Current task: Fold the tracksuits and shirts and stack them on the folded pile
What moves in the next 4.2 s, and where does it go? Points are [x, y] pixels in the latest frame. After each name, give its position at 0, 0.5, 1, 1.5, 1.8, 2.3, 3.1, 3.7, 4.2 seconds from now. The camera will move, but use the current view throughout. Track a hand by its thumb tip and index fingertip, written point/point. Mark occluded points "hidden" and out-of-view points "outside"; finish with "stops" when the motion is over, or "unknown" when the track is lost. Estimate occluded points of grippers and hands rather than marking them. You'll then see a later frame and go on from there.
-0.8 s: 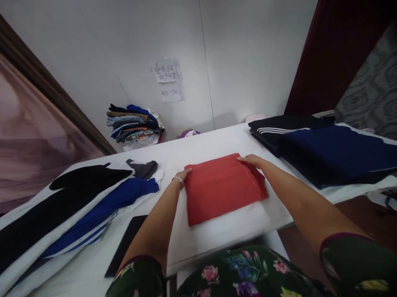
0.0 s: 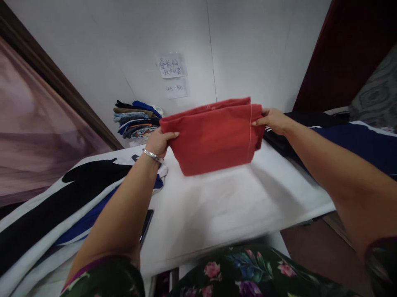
red folded shirt with colorful print: [214, 137] [228, 184] [225, 186] [226, 184] [225, 187] [226, 186] stops
left hand: [181, 134]/[178, 125] [198, 216]/[202, 212] [206, 186]/[202, 175] [207, 173]/[202, 170] [209, 170]/[200, 169] [205, 167]/[200, 167] [189, 198]/[194, 185] [188, 200]/[194, 184] [190, 200]/[197, 186]
right hand: [252, 125]/[249, 117] [263, 190]/[259, 189] [235, 188]/[231, 174] [230, 178]/[229, 168] [229, 165]/[232, 159] [230, 164]/[231, 158] [266, 192]/[255, 178] [267, 198]/[256, 182] [265, 198]/[255, 184]

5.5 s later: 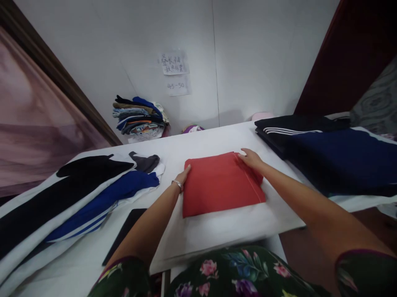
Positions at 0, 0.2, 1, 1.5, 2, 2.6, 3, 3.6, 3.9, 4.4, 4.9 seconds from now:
left hand: [193, 165]/[194, 173] [196, 169]/[193, 172] [202, 176]/[193, 169] [187, 162]/[188, 162] unknown
right hand: [236, 156]/[238, 151] [230, 170]/[230, 161] [226, 187]/[226, 173] [218, 197]/[216, 182] [219, 197]/[215, 183] [217, 197]/[215, 182] [217, 170]/[217, 160] [232, 155]/[235, 151] [235, 153]/[235, 145] [233, 153]/[233, 147] [222, 165]/[223, 159]

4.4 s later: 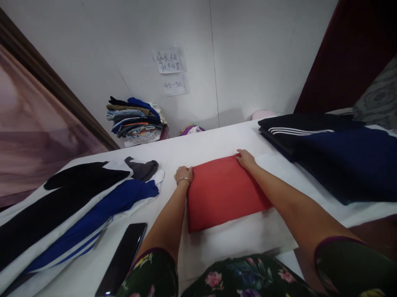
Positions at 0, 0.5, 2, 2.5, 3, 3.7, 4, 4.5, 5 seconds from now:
red folded shirt with colorful print: [227, 191] [225, 190] [223, 191] [219, 193] [221, 193] [231, 194] stops
right hand: [238, 156]/[237, 150] [227, 170]/[228, 162] [271, 180]/[272, 172] [271, 174]/[263, 175] [262, 192]/[260, 168] [268, 193]/[265, 177] [269, 192]/[266, 177] [263, 217]/[258, 196] [274, 206]/[264, 194]

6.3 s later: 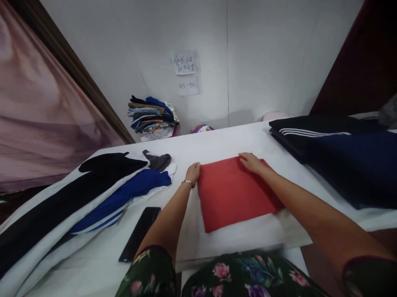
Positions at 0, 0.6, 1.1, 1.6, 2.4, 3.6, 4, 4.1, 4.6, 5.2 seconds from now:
red folded shirt with colorful print: [237, 191] [236, 190] [238, 190] [241, 189] [244, 191] outside outside outside outside outside
right hand: [241, 159]/[237, 155] [238, 156]/[243, 159] [241, 164]/[240, 159] [272, 174]/[274, 165] [274, 186]/[272, 180] outside outside outside outside [388, 129]/[378, 127]

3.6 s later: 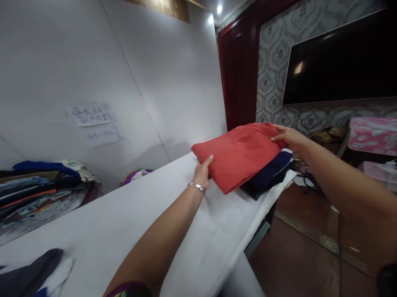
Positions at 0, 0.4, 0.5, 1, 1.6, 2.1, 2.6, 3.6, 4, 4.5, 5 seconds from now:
red folded shirt with colorful print: [241, 154] [255, 158] [256, 156] [255, 158] [257, 155] [244, 154] stops
left hand: [214, 155]/[212, 155] [238, 153]/[235, 156] [238, 152]/[236, 155] [241, 153]/[238, 158] [236, 188]/[232, 188] [208, 232]/[209, 234] [87, 292]/[95, 286] outside unknown
right hand: [270, 139]/[266, 125] [280, 146]/[280, 139] [280, 143]/[282, 136] [268, 141]/[270, 135] [243, 148]/[242, 147] unknown

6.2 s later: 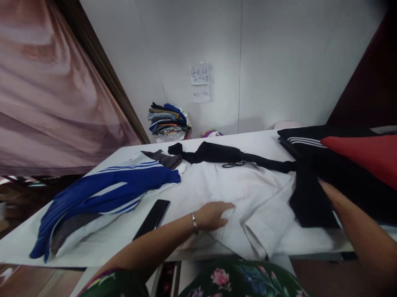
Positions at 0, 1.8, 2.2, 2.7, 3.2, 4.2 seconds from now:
white hoodie with black sleeves and hood: [239, 194] [236, 186] [236, 187] [227, 178] [228, 184] [236, 200]
left hand: [227, 224]/[236, 206] [204, 153]/[204, 153] [202, 150]/[200, 150] [203, 153]/[204, 148] [196, 190]/[197, 185] [181, 201]/[174, 194]
right hand: [310, 182]/[311, 183] [266, 155]/[267, 154] [267, 154]/[269, 155] [258, 151]/[259, 146] [256, 193]/[251, 190] [312, 225]/[309, 215]

